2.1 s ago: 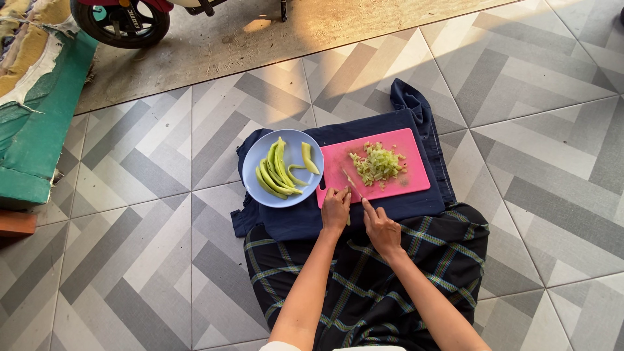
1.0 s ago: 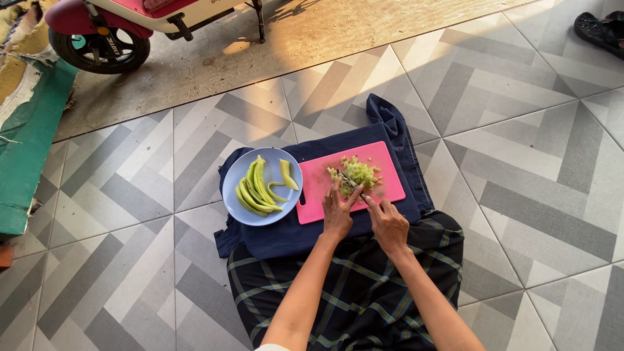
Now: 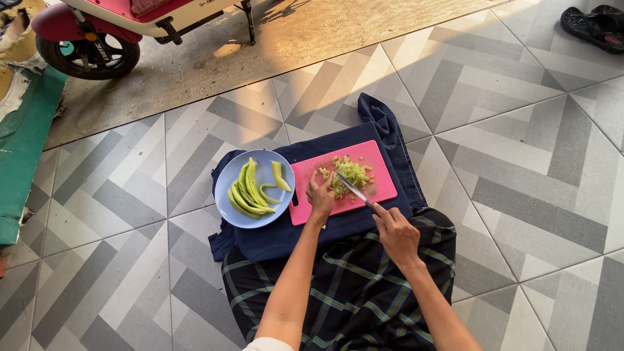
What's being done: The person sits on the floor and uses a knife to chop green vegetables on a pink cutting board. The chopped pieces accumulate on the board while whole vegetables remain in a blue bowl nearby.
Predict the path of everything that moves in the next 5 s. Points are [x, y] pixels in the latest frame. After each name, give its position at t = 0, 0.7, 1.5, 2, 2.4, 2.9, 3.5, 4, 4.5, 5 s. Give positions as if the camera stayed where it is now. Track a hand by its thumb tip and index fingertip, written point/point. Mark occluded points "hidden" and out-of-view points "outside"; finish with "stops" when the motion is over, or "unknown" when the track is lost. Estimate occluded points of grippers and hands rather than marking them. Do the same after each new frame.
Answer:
small kitchen knife: [357, 192] [358, 198] [328, 197] [323, 190] [334, 192] [326, 198] [321, 191] [325, 199] [320, 193] [330, 197]
left hand: [332, 196]/[333, 176] [319, 191]/[317, 183] [324, 200]/[323, 195] stops
right hand: [375, 217]/[376, 204] [368, 214]/[370, 204] [341, 221]/[339, 205] [335, 213]/[334, 198] [346, 218]/[346, 203] [339, 222]/[336, 206] [331, 215]/[329, 199] [337, 222]/[334, 207] [334, 217]/[331, 202] [341, 219]/[339, 204]

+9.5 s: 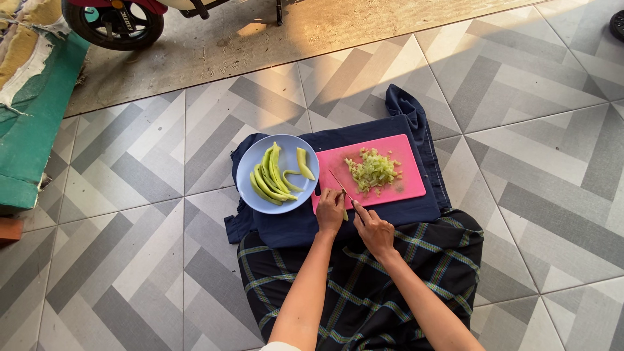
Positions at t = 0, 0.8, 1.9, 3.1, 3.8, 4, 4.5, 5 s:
small kitchen knife: [345, 190] [357, 188] [347, 183] [348, 183] [353, 191] [353, 190] [347, 182] [358, 187]
right hand: [357, 216]/[356, 201] [367, 215]/[367, 199] [356, 206]/[357, 192] [356, 207]/[356, 192] [363, 217]/[364, 201] [363, 217]/[363, 201] [355, 206]/[355, 191] [368, 213]/[369, 199]

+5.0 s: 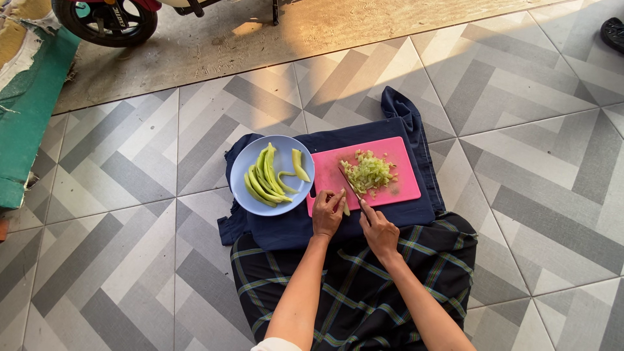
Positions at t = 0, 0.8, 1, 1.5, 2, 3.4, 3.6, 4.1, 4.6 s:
right hand: [363, 215]/[364, 200] [358, 218]/[357, 202] [352, 212]/[351, 196] [364, 218]/[365, 203] [359, 220]/[359, 205] [360, 221]/[359, 206] [357, 217]/[355, 203] [355, 218]/[355, 203] [361, 218]/[360, 202]

